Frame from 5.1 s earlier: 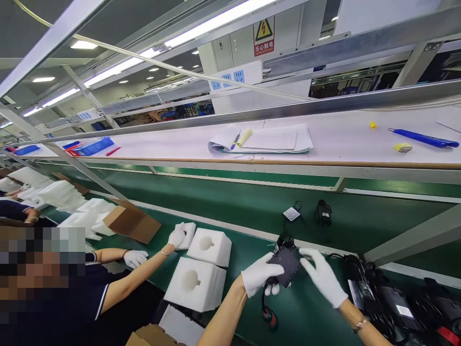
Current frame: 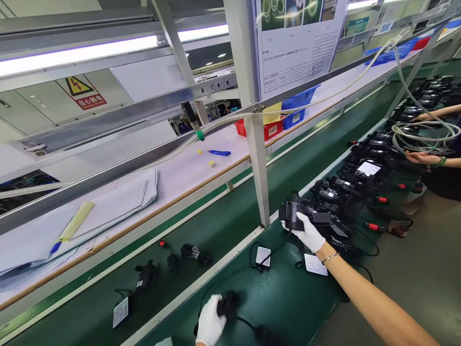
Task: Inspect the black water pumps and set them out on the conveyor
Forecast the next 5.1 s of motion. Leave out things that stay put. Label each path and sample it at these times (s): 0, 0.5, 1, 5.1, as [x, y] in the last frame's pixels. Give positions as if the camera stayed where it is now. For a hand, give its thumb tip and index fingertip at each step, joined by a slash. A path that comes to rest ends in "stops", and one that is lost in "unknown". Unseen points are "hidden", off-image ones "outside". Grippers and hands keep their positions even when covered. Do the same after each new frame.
black water pump with cable and adapter: [294, 213] [399, 239] outside [270, 256]
right hand: [293, 212]/[288, 212] [405, 249]/[361, 222] unknown

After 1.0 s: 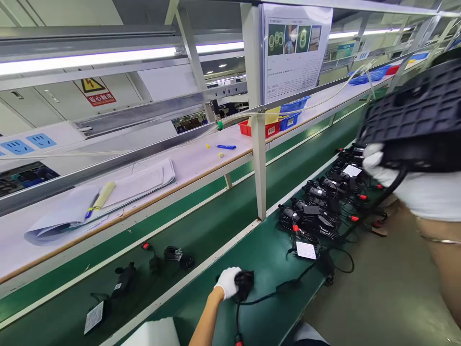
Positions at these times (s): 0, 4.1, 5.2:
black water pump with cable and adapter: [418, 120] [270, 215] hidden
left hand: [238, 291]/[242, 281] [255, 215]/[258, 208] unknown

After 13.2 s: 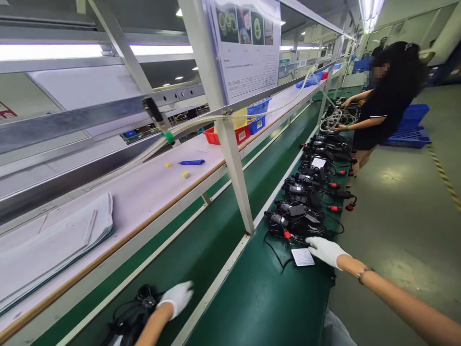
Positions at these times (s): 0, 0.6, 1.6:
black water pump with cable and adapter: [277, 222] [284, 213] [275, 212]
left hand: [214, 275]/[210, 270] [278, 228]/[274, 224] [263, 333]/[257, 314]
right hand: [309, 245]/[304, 241] [298, 195]/[299, 194] [272, 216]/[273, 213]

